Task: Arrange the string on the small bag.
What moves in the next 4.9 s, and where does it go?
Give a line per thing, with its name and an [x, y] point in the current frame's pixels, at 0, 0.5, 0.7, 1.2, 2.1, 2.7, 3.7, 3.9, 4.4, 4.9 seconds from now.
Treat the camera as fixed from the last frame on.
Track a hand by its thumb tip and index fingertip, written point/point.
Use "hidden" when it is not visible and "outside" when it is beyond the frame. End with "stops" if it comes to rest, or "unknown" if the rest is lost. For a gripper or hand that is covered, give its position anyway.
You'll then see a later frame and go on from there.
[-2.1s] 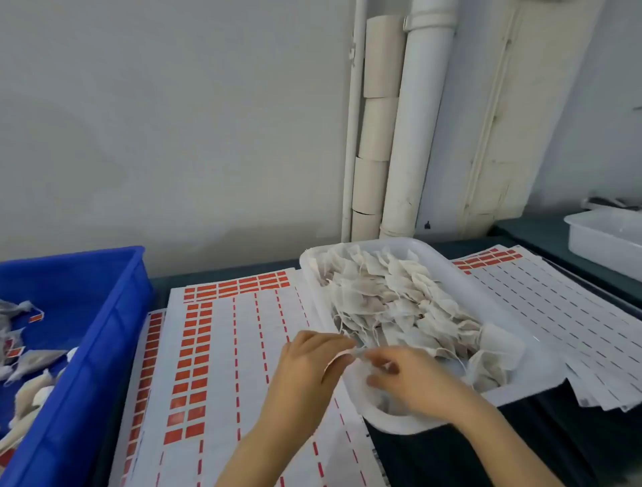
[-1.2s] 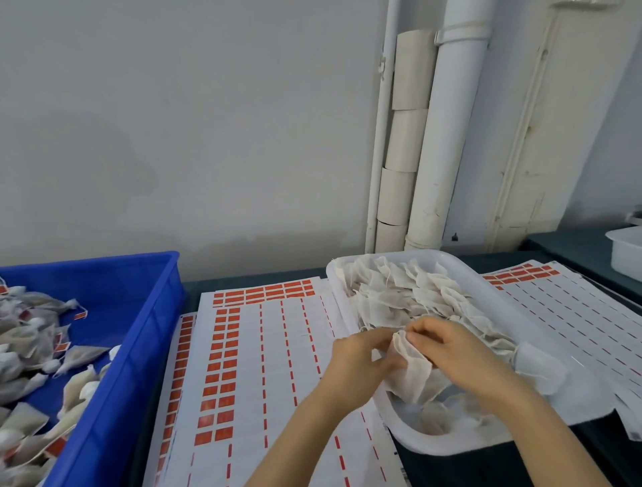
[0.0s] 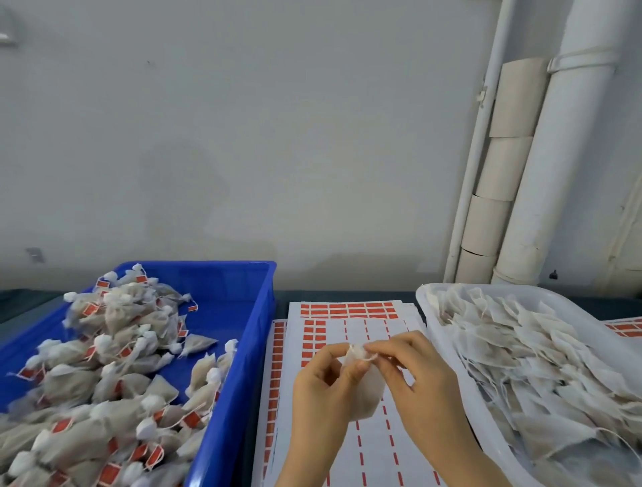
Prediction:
small white drawstring bag: [364, 387] [363, 420] [367, 424] [361, 441] [340, 426] [337, 427] [366, 442] [359, 431] [349, 424] [347, 423]
left hand: [369, 356]/[360, 351] [361, 384]/[370, 382] [368, 385]/[371, 382] [371, 408]/[369, 417] [345, 394]/[332, 386] [335, 393]/[322, 391] [357, 409]/[371, 390] [353, 396]/[355, 377] [351, 392]/[350, 377] [344, 397]/[342, 396]
right hand: [369, 363]/[361, 345] [362, 348]/[353, 354] [361, 346]/[354, 356] [373, 330]/[370, 343] [357, 375]/[360, 378] [363, 418]/[365, 418] [352, 391]/[347, 395] [351, 393]/[348, 395] [344, 406]/[351, 400] [338, 404]/[348, 399]

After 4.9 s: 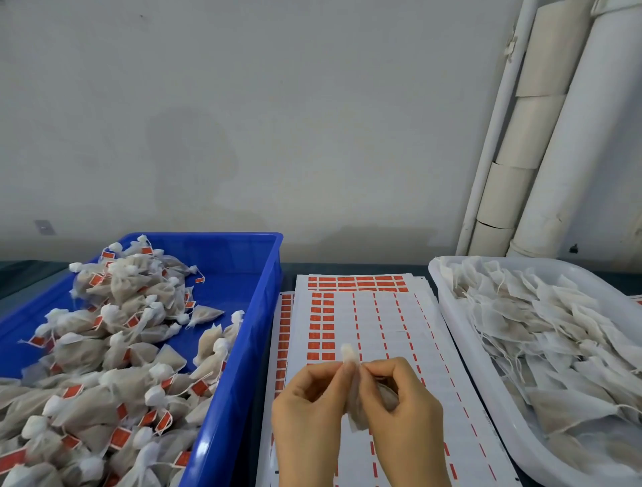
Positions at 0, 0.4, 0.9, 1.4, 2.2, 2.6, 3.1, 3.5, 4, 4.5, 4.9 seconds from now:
small white drawstring bag: [356, 396] [365, 408] [371, 416] [363, 407] [373, 411] [371, 426] [369, 424] [373, 421] [365, 419] [371, 417] [365, 449]
left hand: [353, 369]/[352, 369] [359, 377]/[368, 366] [356, 391]/[370, 378] [367, 382]/[365, 361] [381, 457]/[383, 417] [361, 391]/[365, 375] [366, 394]/[371, 375] [362, 393]/[367, 382] [354, 385]/[363, 389] [367, 394]/[375, 400] [372, 401]/[386, 422]
right hand: [347, 376]/[358, 372] [345, 374]/[355, 370] [360, 367]/[356, 366] [359, 363]/[351, 363] [370, 373]/[363, 377] [365, 386]/[363, 387] [367, 387]/[360, 395] [361, 383]/[360, 394] [362, 385]/[365, 392] [363, 387]/[368, 396] [365, 387]/[354, 376]

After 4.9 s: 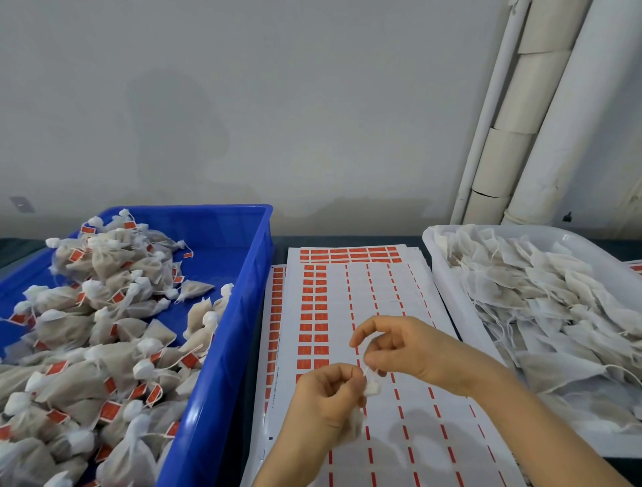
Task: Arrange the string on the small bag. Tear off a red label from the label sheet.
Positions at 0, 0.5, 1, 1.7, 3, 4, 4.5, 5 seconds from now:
small white drawstring bag: [357, 414] [351, 414] [350, 417] [361, 410] [287, 440] [284, 451] [283, 456] hidden
white sheet of red labels: [375, 349] [375, 349] [375, 349] [375, 349] [370, 351] [386, 362] [395, 368] [392, 360]
left hand: [364, 368]/[378, 388] [356, 365]/[371, 379] [349, 353]/[369, 389] [378, 391]/[356, 360] [277, 393]/[280, 390] unknown
right hand: [358, 355]/[346, 344] [353, 360]/[348, 360] [358, 340]/[356, 348] [367, 334]/[360, 347] [309, 401]/[341, 346] unknown

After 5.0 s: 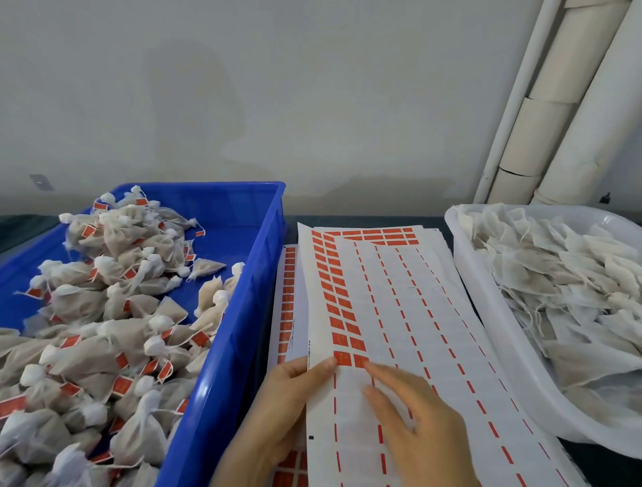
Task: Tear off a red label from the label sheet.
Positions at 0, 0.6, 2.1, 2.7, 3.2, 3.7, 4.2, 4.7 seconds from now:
white sheet of red labels: [411, 346] [398, 341] [401, 339] [390, 336] [395, 336] [387, 337] [394, 337] [390, 330]
red label: [351, 359] [351, 359] [347, 347] [345, 348] [343, 348] [344, 352] [343, 350] [337, 352]
left hand: [338, 368]/[343, 364] [332, 354]/[347, 359] [338, 351]/[347, 350] [339, 352]/[345, 349] [339, 346]/[344, 335] [338, 358]/[344, 355] [341, 354]/[346, 348] [330, 351]/[340, 355]
right hand: [351, 387]/[355, 357] [333, 366]/[335, 333] [339, 354]/[343, 336] [350, 341]/[349, 349] [339, 348]/[341, 333] [345, 350]/[352, 357] [341, 354]/[346, 338] [341, 361]/[335, 332]

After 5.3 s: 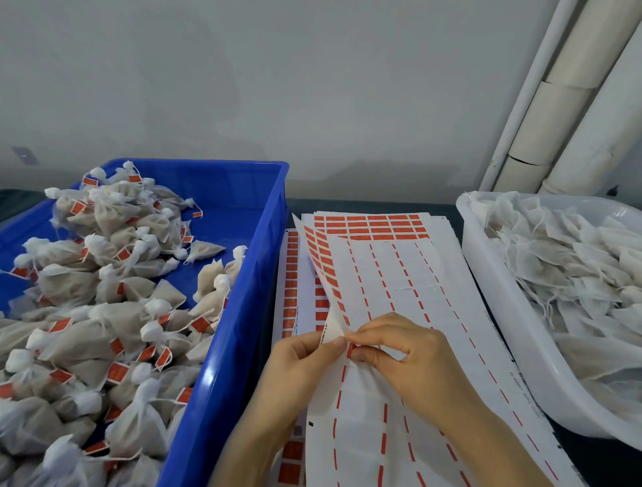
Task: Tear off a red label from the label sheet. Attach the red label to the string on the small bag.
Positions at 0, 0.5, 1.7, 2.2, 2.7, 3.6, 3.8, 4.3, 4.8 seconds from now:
small white drawstring bag: hidden hidden hidden hidden hidden [373, 374] [390, 389] [376, 425] [435, 412]
white sheet of red labels: [396, 336] [387, 338] [405, 337] [411, 334] [385, 334] [402, 341] stops
red label: [350, 347] [349, 348] [360, 346] [364, 348] [412, 334] [444, 324] [401, 286] [449, 232] [444, 214]
left hand: [344, 333]/[355, 343] [346, 333]/[359, 342] [356, 342]/[366, 352] [339, 333]/[345, 347] [304, 331]/[314, 330] [363, 319]/[382, 309] [389, 328]/[399, 322] [402, 339]/[409, 334] [432, 321]/[448, 329]
right hand: [349, 355]/[341, 334] [350, 357]/[343, 337] [362, 338]/[364, 344] [369, 344]/[360, 356] [420, 332]/[416, 333] [438, 327]/[459, 313] [412, 313]/[424, 272] [413, 298]/[491, 205] [405, 285]/[463, 187]

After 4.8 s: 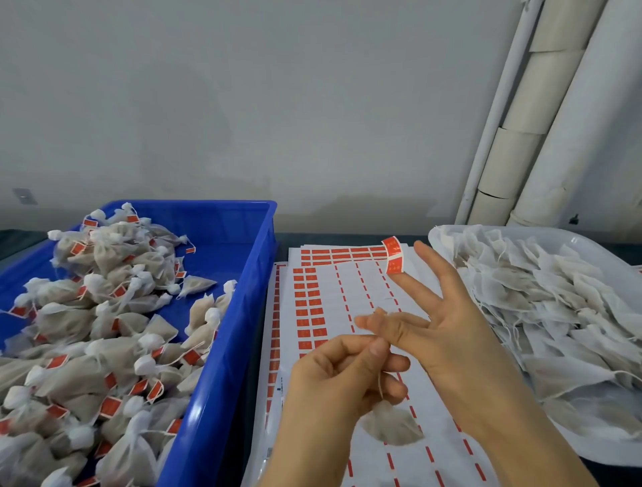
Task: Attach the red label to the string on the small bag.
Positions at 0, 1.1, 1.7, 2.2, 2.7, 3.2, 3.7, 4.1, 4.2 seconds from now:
small white drawstring bag: [390, 423] [377, 444] [379, 440] [382, 427] [365, 413] [363, 419] [343, 392] [317, 383] [291, 386]
red label: [393, 255] [385, 328] [389, 323] [389, 321] [374, 323] [378, 321] [356, 316] [312, 292] [303, 283]
left hand: [387, 344]/[403, 351] [387, 338]/[402, 327] [388, 339]/[410, 332] [389, 334]/[404, 323] [374, 328]/[368, 295] [366, 326]/[394, 327] [352, 306]/[362, 303] [319, 294]/[322, 288] [297, 281]/[301, 280]
right hand: [363, 314]/[410, 232] [379, 326]/[391, 303] [382, 327]/[388, 309] [383, 323]/[391, 313] [386, 337]/[366, 297] [386, 338]/[368, 300] [355, 307]/[355, 310] [313, 278]/[311, 284] [312, 259]/[298, 257]

